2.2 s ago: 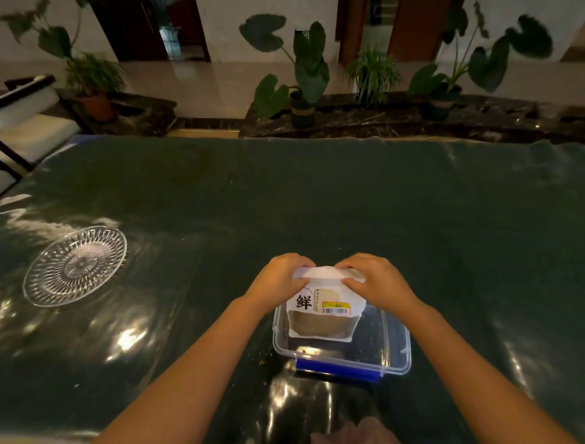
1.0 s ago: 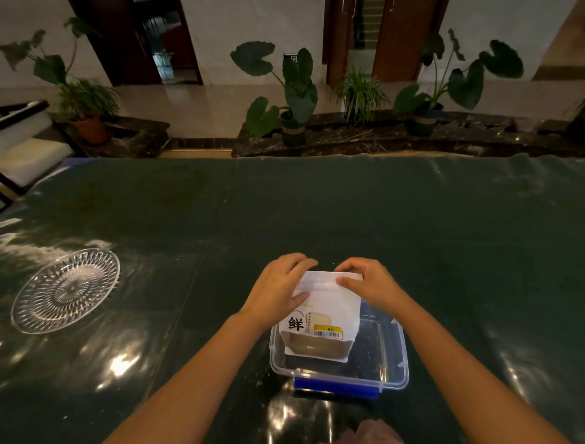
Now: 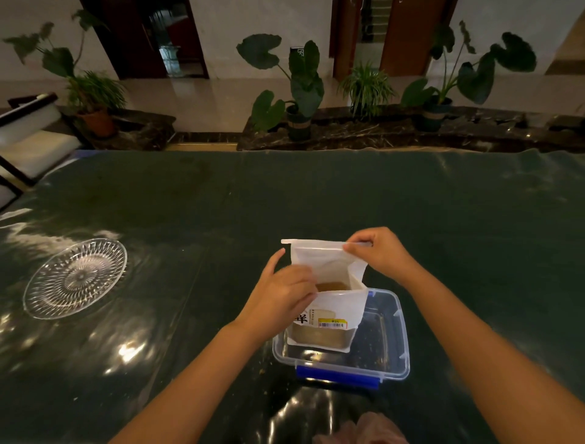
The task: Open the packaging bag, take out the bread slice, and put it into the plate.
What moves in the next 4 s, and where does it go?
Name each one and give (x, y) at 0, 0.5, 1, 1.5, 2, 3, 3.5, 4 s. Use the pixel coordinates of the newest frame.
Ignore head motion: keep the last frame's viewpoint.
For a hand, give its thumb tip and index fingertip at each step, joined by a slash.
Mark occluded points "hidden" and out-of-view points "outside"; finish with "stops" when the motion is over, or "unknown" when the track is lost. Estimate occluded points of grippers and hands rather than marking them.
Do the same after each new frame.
white paper bread bag: (327, 298) (329, 299) (327, 310) (326, 305) (324, 306) (324, 302) stops
notched bread slice: (322, 335) (322, 335) (322, 335) (322, 335) (307, 293) (336, 264) (336, 216) (211, 260)
bread slice with pointed corner: hidden (327, 290) (327, 290) (327, 290) (305, 287) (330, 239) (329, 171) (177, 223)
left hand: (314, 297)/(316, 294) (308, 337)/(312, 324) (330, 259)/(304, 255) (298, 275)/(297, 273) (291, 273)/(294, 272) (314, 267)/(298, 222) (305, 205)/(310, 190) (183, 246)/(182, 242)
right hand: (344, 244)/(341, 247) (337, 242)/(334, 231) (330, 297)/(327, 268) (336, 312)/(333, 286) (312, 290)/(319, 286) (353, 242)/(348, 240) (349, 178)/(344, 147) (232, 241)/(235, 229)

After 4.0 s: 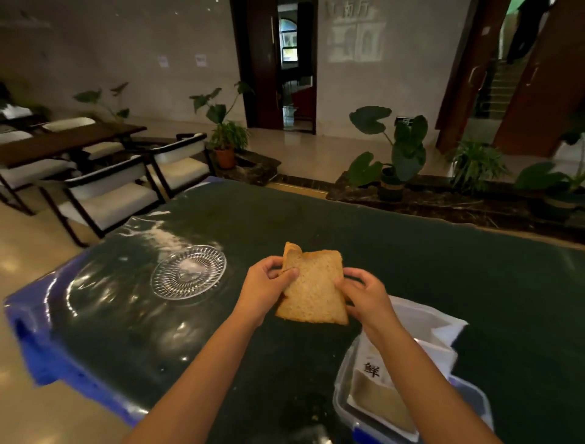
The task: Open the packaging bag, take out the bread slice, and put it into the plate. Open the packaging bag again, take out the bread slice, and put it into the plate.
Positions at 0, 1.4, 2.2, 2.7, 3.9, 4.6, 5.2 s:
notched bread slice: (314, 288) (192, 254) (196, 254) (198, 261) stops
bread slice with pointed corner: (297, 251) (201, 241) (207, 243) (209, 247) stops
left hand: (292, 271)/(291, 267) (186, 248)/(187, 243) (194, 245)/(196, 245) (192, 254)/(195, 253) (246, 297)/(254, 293) (378, 297)/(379, 298) (400, 302)/(375, 303)
right hand: (329, 278)/(334, 268) (207, 255)/(212, 249) (212, 254)/(215, 252) (211, 261)/(215, 260) (266, 316)/(275, 307) (406, 325)/(415, 312) (424, 312)/(421, 298)

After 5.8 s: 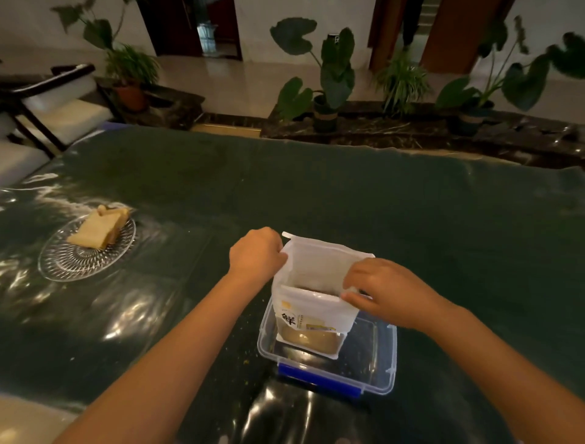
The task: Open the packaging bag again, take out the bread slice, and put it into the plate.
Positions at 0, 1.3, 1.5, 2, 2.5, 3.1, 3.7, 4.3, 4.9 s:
white paper bread bag: (315, 298) (311, 306) (311, 306) (309, 310) (316, 303) (325, 308) stops
square bread slice: (309, 338) (306, 304) (304, 305) (306, 306) (310, 298) (339, 260) (360, 233) (298, 216) (67, 262)
square bread slice: hidden hidden hidden hidden hidden (318, 236) (313, 218) (276, 266) (100, 305)
left hand: (280, 255)/(277, 261) (284, 278)/(285, 282) (284, 278)/(285, 282) (283, 282)/(284, 285) (286, 273)/(287, 277) (308, 253)/(301, 224) (333, 230)/(335, 223) (275, 221)/(272, 207) (58, 277)/(60, 250)
right hand: (341, 295)/(339, 289) (315, 308)/(319, 299) (302, 307)/(311, 291) (304, 296)/(314, 293) (324, 294)/(321, 289) (365, 243)/(357, 245) (385, 215)/(385, 196) (324, 214)/(327, 201) (116, 256)/(120, 248)

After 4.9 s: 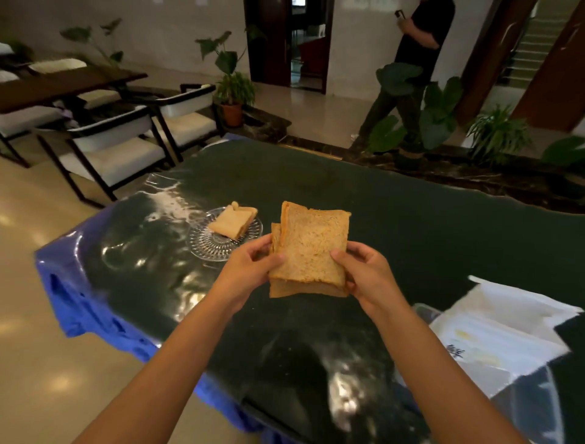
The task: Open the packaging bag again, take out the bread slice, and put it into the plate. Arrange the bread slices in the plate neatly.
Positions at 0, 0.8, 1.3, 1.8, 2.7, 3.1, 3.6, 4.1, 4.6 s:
square bread slice: (313, 245) (231, 220) (224, 217) (225, 222) (224, 226) (218, 224) (213, 238) (209, 243) (210, 245)
square bread slice: (297, 287) (218, 247) (209, 238) (210, 239) (217, 217) (212, 213) (222, 218) stops
left hand: (285, 256)/(290, 234) (209, 222)/(211, 206) (205, 216)/(207, 206) (211, 221)/(217, 213) (213, 222)/(215, 223) (208, 226)/(207, 221) (200, 237)/(200, 233) (207, 229)/(209, 225) (214, 230)/(221, 217)
right hand: (331, 248)/(335, 242) (241, 223)/(246, 221) (230, 218)/(236, 219) (230, 225)/(235, 225) (231, 227)/(236, 226) (227, 225)/(229, 220) (224, 240)/(225, 237) (237, 232)/(242, 233) (250, 211)/(255, 212)

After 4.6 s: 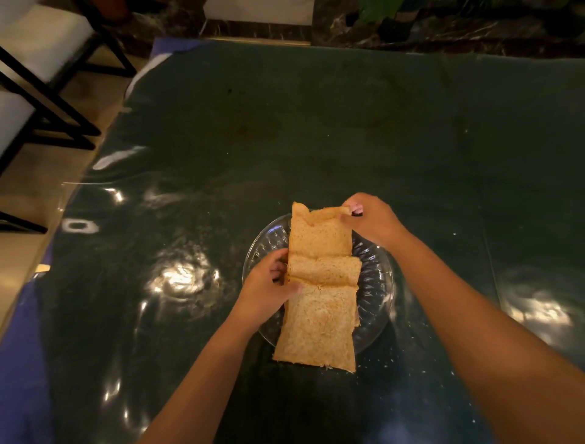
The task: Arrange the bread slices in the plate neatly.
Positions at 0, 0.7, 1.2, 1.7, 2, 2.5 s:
square bread slice: (318, 326) (317, 323) (317, 323) (317, 316) stops
square bread slice: (324, 271) (324, 271) (324, 271) (321, 261) stops
left hand: (301, 287)/(298, 253) (300, 285)/(296, 245) (289, 271)/(289, 262) (295, 277)/(292, 254) (295, 243)/(293, 235) (301, 277)/(290, 245)
right hand: (339, 215)/(342, 211) (343, 196)/(343, 193) (341, 285)/(346, 277) (342, 282)/(350, 259) (337, 263)/(349, 238) (341, 291)/(351, 252)

